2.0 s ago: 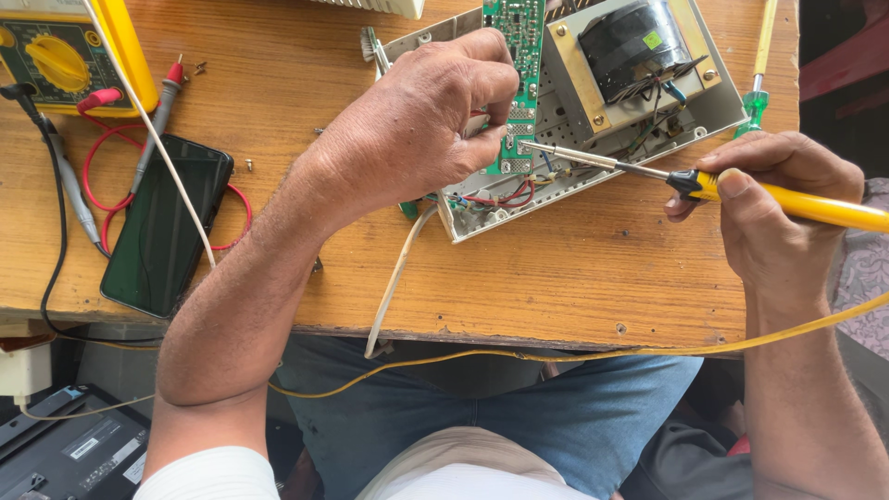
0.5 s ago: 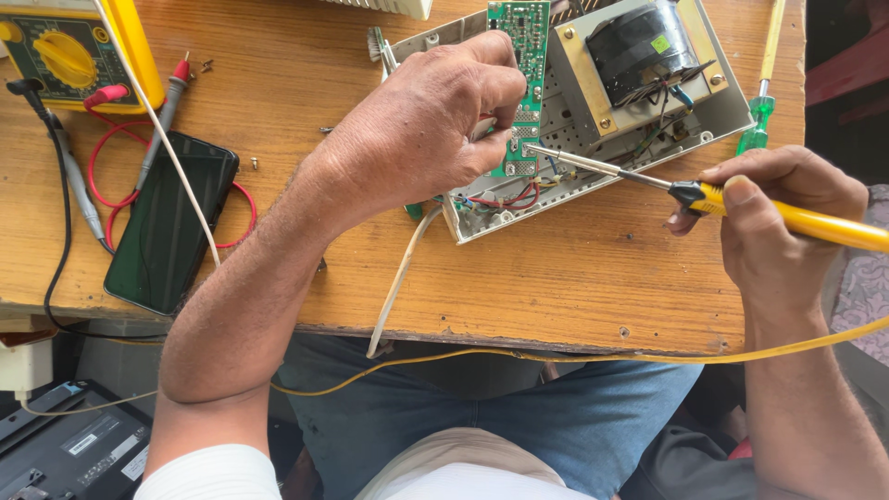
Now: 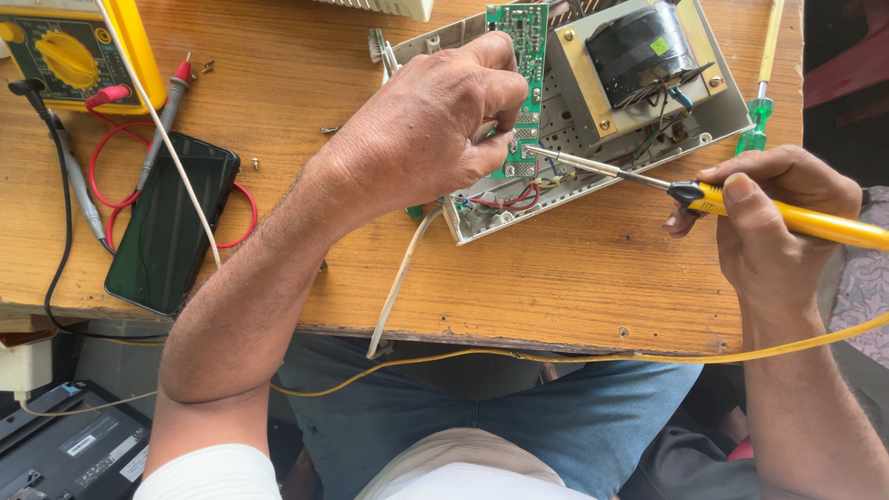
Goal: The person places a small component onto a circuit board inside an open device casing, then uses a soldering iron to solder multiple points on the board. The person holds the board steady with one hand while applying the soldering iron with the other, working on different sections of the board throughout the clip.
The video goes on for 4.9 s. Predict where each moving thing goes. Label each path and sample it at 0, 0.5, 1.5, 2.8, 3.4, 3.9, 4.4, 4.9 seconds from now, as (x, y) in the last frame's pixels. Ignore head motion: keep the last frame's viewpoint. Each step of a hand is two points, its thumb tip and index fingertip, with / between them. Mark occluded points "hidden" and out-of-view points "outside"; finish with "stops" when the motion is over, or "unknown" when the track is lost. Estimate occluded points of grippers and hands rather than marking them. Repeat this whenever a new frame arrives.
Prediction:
yellow soldering iron: (708, 199) (709, 199) (703, 200) (701, 212) (700, 217) (675, 236) (681, 213) (687, 208)
left hand: (506, 134)/(493, 131) (507, 132)/(492, 130) (507, 121)/(490, 115) (508, 75)/(489, 67) (507, 79)/(492, 68) (511, 87)/(491, 79) (493, 89)/(503, 79) (509, 101)/(500, 85)
right hand: (737, 177)/(716, 184) (736, 177)/(716, 184) (719, 187)/(714, 176) (696, 243)/(709, 210) (693, 248)/(704, 215) (663, 267)/(665, 238) (682, 255)/(656, 218) (687, 244)/(669, 204)

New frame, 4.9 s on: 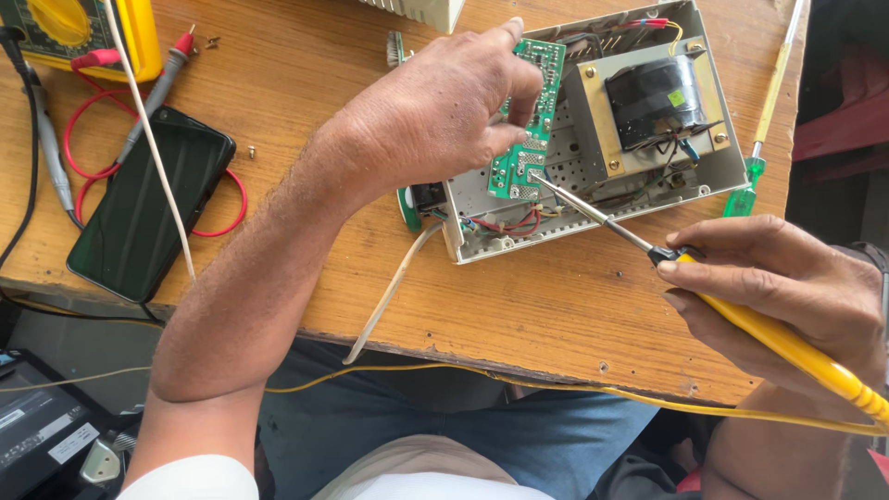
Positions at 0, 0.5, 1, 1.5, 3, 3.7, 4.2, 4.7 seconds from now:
yellow soldering iron: (682, 264) (685, 264) (713, 267) (713, 260) (723, 263) (714, 274) (710, 286) (709, 284)
green circuit board: (536, 118) (528, 119) (541, 114) (556, 118) (563, 123) stops
red and white solder wire pack: hidden (458, 159) (483, 171) (493, 171) stops
left hand: (523, 133)/(516, 116) (506, 97)/(509, 114) (525, 136)/(507, 146) (537, 146)/(526, 146) (537, 144)/(538, 119) (534, 145)/(531, 109) (538, 145)/(538, 124) (534, 145)/(534, 116)
right hand: (677, 297)/(667, 258) (680, 286)/(688, 256) (716, 266)/(721, 245) (727, 251)/(713, 246) (741, 250)/(723, 248) (708, 275)/(715, 264) (702, 291)/(709, 273) (708, 279)/(711, 269)

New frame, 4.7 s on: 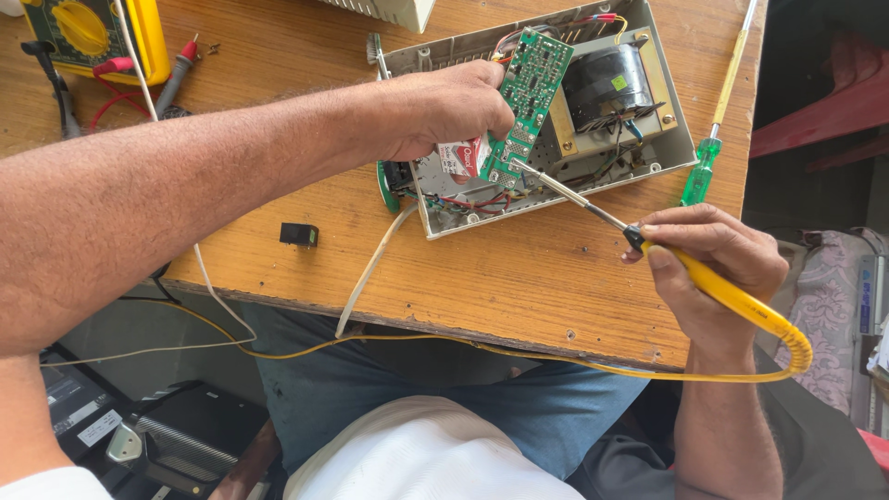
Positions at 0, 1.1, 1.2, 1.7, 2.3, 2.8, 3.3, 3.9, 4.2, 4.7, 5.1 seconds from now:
yellow soldering iron: (650, 249) (659, 247) (659, 245) (663, 246) (660, 243) (641, 260) (612, 279) (602, 285) (600, 281) (604, 288) (603, 291)
left hand: (498, 130)/(502, 104) (509, 129)/(513, 111) (508, 128)/(511, 110) (507, 129)/(514, 115) (511, 125)/(516, 112) (512, 127)/(516, 121) (508, 127)/(513, 103) (506, 127)/(513, 99) (508, 129)/(514, 109) stops
right hand: (649, 244)/(652, 235) (665, 233)/(658, 230) (670, 235)/(660, 229) (676, 232)/(663, 228) (657, 244)/(659, 230) (632, 274)/(640, 246) (598, 298)/(596, 270) (589, 291)/(602, 266) (591, 284)/(607, 256) (593, 292)/(610, 265) (594, 292)/(613, 264)

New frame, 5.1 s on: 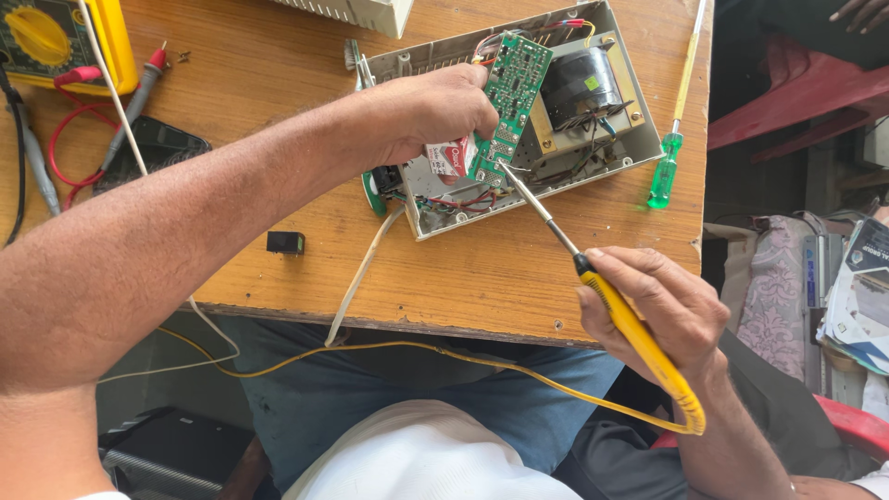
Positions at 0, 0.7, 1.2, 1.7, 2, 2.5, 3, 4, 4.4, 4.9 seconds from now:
yellow soldering iron: (592, 278) (606, 269) (605, 269) (600, 271) (599, 271) (598, 275) (582, 281) (641, 279) stops
green circuit board: (508, 108) (508, 109) (507, 108) (508, 107) (507, 107) (503, 108) (503, 108) (481, 109) stops
red and white solder wire pack: (449, 157) (446, 158) (450, 159) (453, 159) (452, 155) (447, 156) (445, 156) (410, 187) (388, 208) (364, 274)
left hand: (491, 128)/(493, 114) (494, 131)/(497, 114) (492, 129)/(494, 114) (490, 128)/(492, 115) (490, 132)/(489, 119) (489, 130)/(490, 119) (487, 130)/(485, 109) (492, 72)/(465, 69) (454, 137)/(441, 143) (409, 217)/(414, 213)
right hand: (583, 279)/(600, 252) (598, 267)/(608, 245) (608, 264)/(601, 248) (607, 266)/(599, 249) (609, 267)/(600, 250) (605, 270)/(598, 254) (588, 276)/(582, 260) (679, 261)/(634, 261) (680, 265)/(634, 272) (679, 263)/(632, 271)

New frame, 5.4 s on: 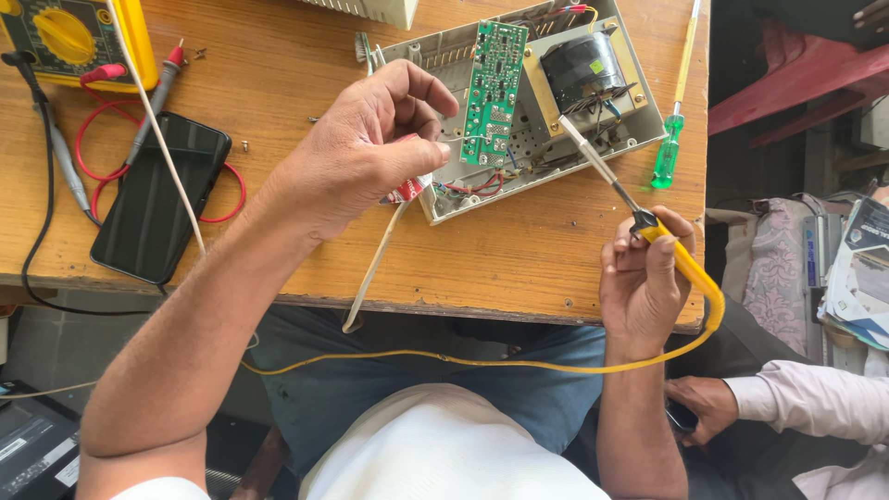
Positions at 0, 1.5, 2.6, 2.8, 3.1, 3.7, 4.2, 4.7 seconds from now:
yellow soldering iron: (654, 232) hidden (636, 195) stops
left hand: (448, 149)/(455, 115) (466, 145)/(460, 138) (468, 138)/(466, 145) stops
right hand: (676, 246)/(658, 218) outside (653, 181)/(660, 187) (653, 182)/(660, 187) (654, 183)/(664, 183) (648, 189)/(659, 194) stops

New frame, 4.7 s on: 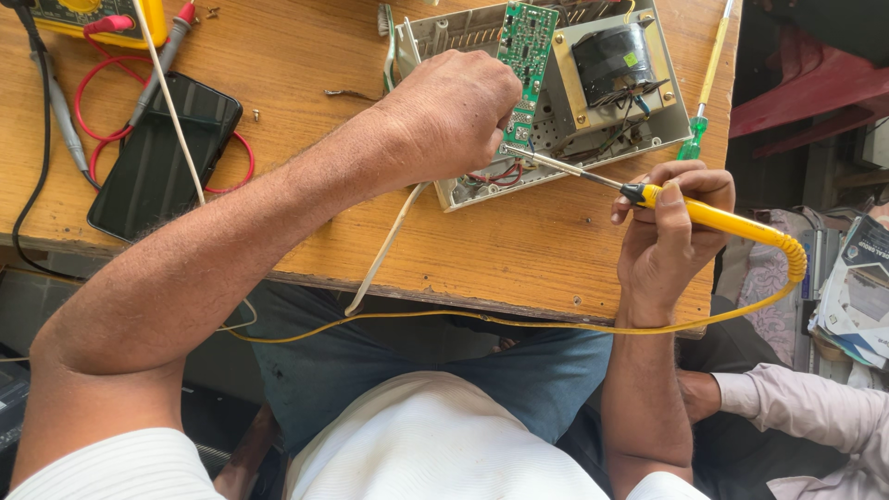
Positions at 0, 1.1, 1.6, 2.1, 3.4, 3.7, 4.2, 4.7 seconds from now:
left hand: (483, 122)/(480, 132) (482, 123)/(485, 131) (485, 127)/(488, 132) (490, 130)/(490, 137) (521, 107)/(534, 37) (522, 96)/(532, 36) (522, 92)/(537, 55) (522, 94)/(539, 54)
right hand: (671, 186)/(680, 188) (675, 184)/(681, 190) (673, 186)/(682, 186) (669, 184)/(680, 184) (666, 198)/(681, 198) (668, 200)/(683, 201) (665, 201)/(679, 202) (657, 210)/(644, 200)

